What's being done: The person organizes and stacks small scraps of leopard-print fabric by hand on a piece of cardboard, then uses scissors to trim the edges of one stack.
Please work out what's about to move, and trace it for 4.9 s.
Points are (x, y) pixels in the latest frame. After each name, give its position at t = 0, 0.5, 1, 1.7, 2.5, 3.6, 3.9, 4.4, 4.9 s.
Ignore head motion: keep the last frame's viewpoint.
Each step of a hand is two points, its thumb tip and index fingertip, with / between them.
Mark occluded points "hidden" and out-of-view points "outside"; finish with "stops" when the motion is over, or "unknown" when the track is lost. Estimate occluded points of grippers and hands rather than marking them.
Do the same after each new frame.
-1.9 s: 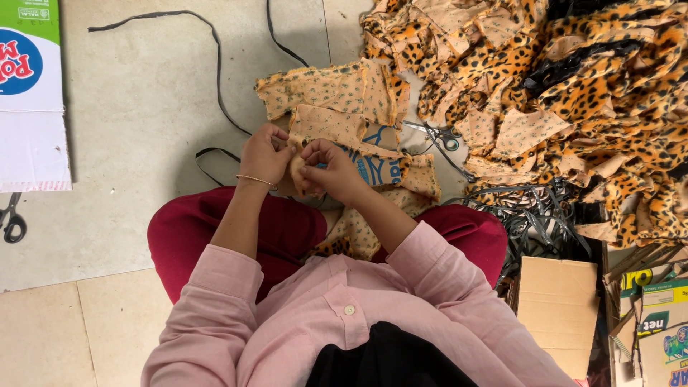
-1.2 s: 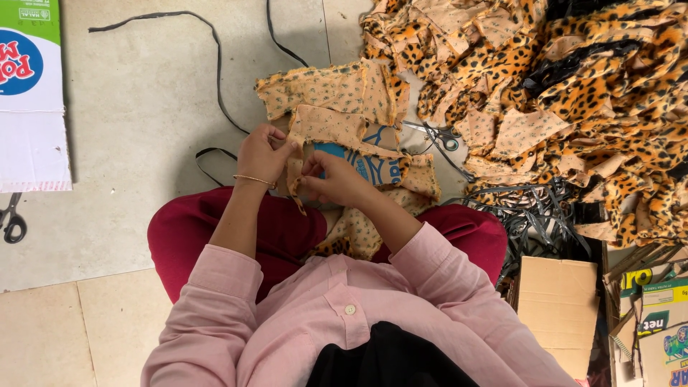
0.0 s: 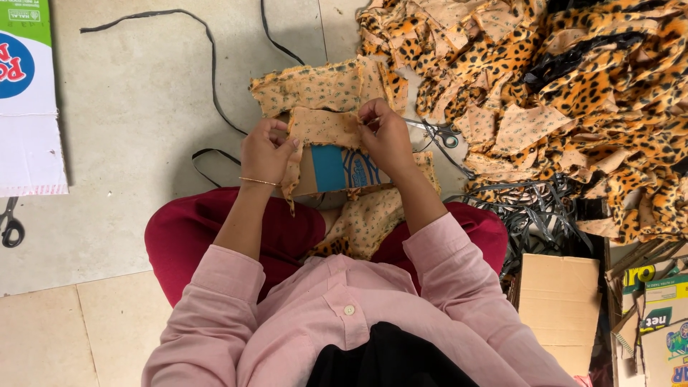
leopard-print scrap with two thin tails: (325, 127) (326, 124) (325, 127) (342, 124) (327, 120) (321, 123) stops
black-handled scissors: (433, 130) (433, 130) (433, 130) (433, 130) (457, 130) (439, 200) (435, 185) (424, 170) (426, 169)
left hand: (297, 143)/(287, 131) (295, 119)/(287, 109) (318, 111)/(309, 82) (338, 109)/(322, 78) (380, 146)/(379, 137) (389, 144)/(384, 144) (390, 139)/(388, 139) (390, 135)/(387, 131) (388, 144)/(383, 141)
right hand: (361, 128)/(361, 118) (364, 112)/(365, 102) (333, 114)/(337, 84) (434, 87)/(429, 86) (452, 152)/(451, 144) (416, 221)/(409, 207) (407, 196)/(402, 186) (387, 183)/(391, 172) (389, 184)/(395, 173)

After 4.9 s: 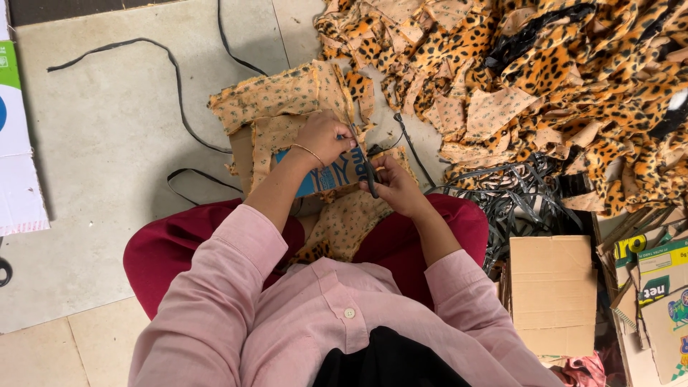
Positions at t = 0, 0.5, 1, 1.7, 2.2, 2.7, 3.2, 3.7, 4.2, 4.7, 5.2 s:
black-handled scissors: (365, 163) (370, 164) (370, 164) (369, 161) (368, 160) (391, 149) (395, 140) (348, 177) (302, 228) (289, 227) (265, 221)
left hand: (355, 144)/(351, 142) (356, 147)/(353, 145) (358, 148)/(354, 146) (351, 140)/(348, 140) (353, 141)/(350, 142) (351, 138)/(358, 128) (335, 144)/(332, 143) (259, 151)/(249, 150) (250, 195)/(263, 209) (255, 204)/(259, 209) (262, 206)/(266, 207)
right hand: (359, 183)/(365, 171) (362, 183)/(371, 172) (360, 181)/(369, 169) (357, 180)/(367, 169) (358, 180)/(367, 169) (377, 164)/(383, 163) (376, 154)/(391, 148) (345, 191)/(350, 171) (322, 245)/(321, 230) (306, 241)/(306, 228) (283, 233)/(286, 221)

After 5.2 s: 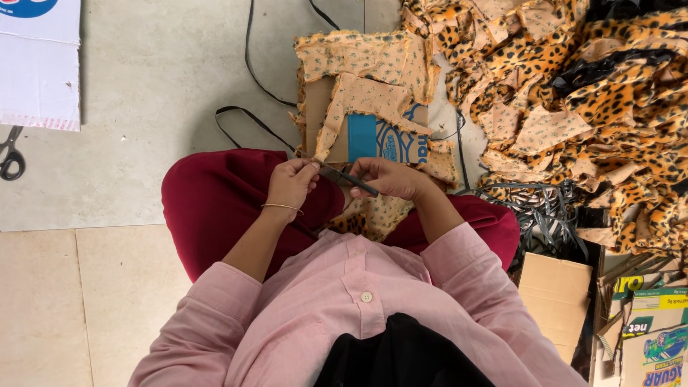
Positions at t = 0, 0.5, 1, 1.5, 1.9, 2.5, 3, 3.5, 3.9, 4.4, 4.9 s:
leopard-print scrap with two thin tails: (370, 96) (366, 96) (365, 96) (372, 96) (391, 96) (396, 96) (387, 95) stops
black-handled scissors: (344, 176) (339, 174) (338, 174) (391, 168) (457, 121) (451, 128) stops
U-shaped leopard-print scrap: hidden hidden hidden hidden hidden outside outside (455, 20) (383, 103) (380, 138) (377, 140)
left hand: (318, 165)/(321, 167) (319, 165)/(320, 168) (322, 165)/(323, 168) (319, 142)/(318, 133) (377, 106)/(382, 99) (385, 103)/(385, 95) (373, 97)/(371, 92) (366, 24)/(368, 40) (362, 103)/(355, 77) (359, 135)/(358, 105) (346, 130)/(354, 105)
right hand: (347, 194)/(349, 184) (343, 194)/(346, 183) (340, 192)/(342, 180) (398, 189)/(387, 177) (445, 140)/(461, 132) (489, 30)/(507, 17) (499, 6)/outside (478, 9)/(495, 3) (414, 109)/(416, 92) (405, 138)/(410, 121) (420, 100)/(424, 96)

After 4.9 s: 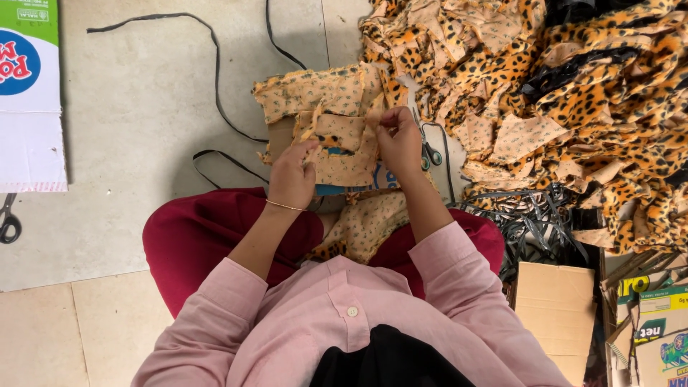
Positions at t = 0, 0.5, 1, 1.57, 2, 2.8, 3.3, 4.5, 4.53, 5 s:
long leopard-print scrap: hidden hidden hidden hidden hidden (482, 21) (354, 86) (318, 134) (316, 135) (293, 149)
left hand: (311, 163)/(316, 139) (314, 160)/(316, 149) (314, 127)/(314, 112) (318, 130)/(315, 118) (317, 127)/(317, 121) (367, 108)/(364, 99) (294, 73)/(305, 78) (274, 132)/(258, 107) (273, 130)/(257, 106) (276, 95)/(278, 76)
right hand: (382, 126)/(384, 122) (379, 114)/(378, 109) (372, 98)/(376, 89) (367, 96)/(377, 89) (359, 104)/(354, 100) (481, 42)/(498, 31) (411, 104)/(403, 73) (360, 140)/(360, 135) (357, 144)/(356, 141) (298, 211)/(289, 193)

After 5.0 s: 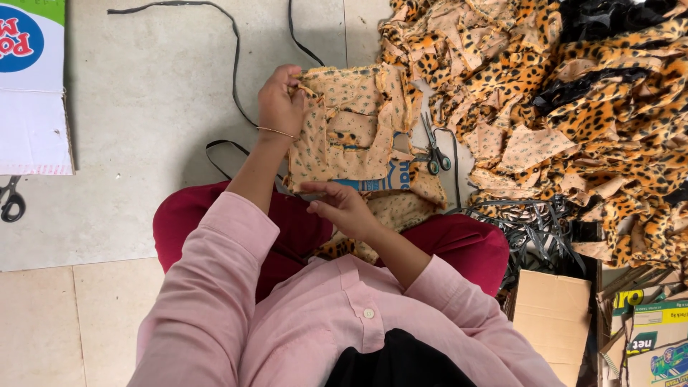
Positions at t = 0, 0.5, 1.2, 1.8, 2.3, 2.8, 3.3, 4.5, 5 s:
left hand: (295, 88)/(299, 70) (300, 100)/(299, 80) (303, 132)/(267, 126) (309, 129)/(274, 120) (307, 123)/(273, 115) (307, 122)/(274, 116) (316, 128)/(275, 115) (319, 137)/(271, 110) (320, 136)/(274, 119)
right hand: (311, 205)/(303, 186) (310, 206)/(298, 194) (329, 126)/(324, 117) (345, 120)/(340, 120) (328, 120)/(323, 114) (330, 124)/(326, 118) (328, 115)/(328, 114) (308, 114)/(313, 107) (408, 109)/(417, 102)

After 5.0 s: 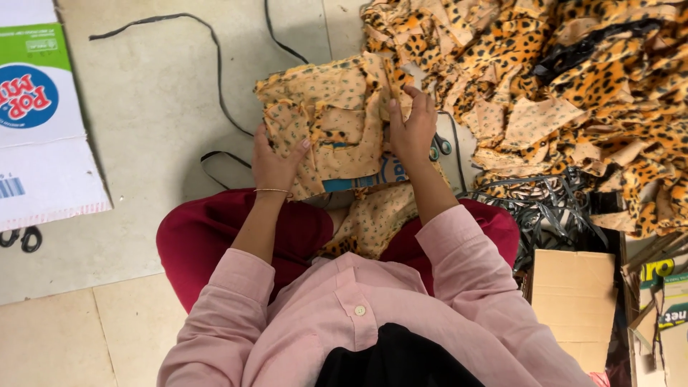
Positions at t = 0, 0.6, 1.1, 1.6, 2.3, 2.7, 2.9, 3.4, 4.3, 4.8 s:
wide rectangular leopard-print scrap: hidden (471, 50) (514, 44) (426, 107) (359, 123) (376, 133) stops
left hand: (308, 138)/(261, 126) (315, 131)/(257, 103) (318, 115)/(277, 88) (401, 158)/(382, 99) (359, 120)/(353, 111) (369, 156)/(348, 119) (367, 153)/(367, 121) (368, 163)/(362, 128) (369, 169)/(365, 134) (361, 164)/(366, 137)
right hand: (396, 99)/(405, 89) (459, 62)/(475, 51) (509, 52)/(514, 66) (460, 84)/(449, 79) (374, 120)/(386, 93) (389, 142)/(404, 97) (390, 142)/(408, 95) (393, 143)/(407, 102) (399, 152)/(411, 134) (393, 145)/(402, 133)

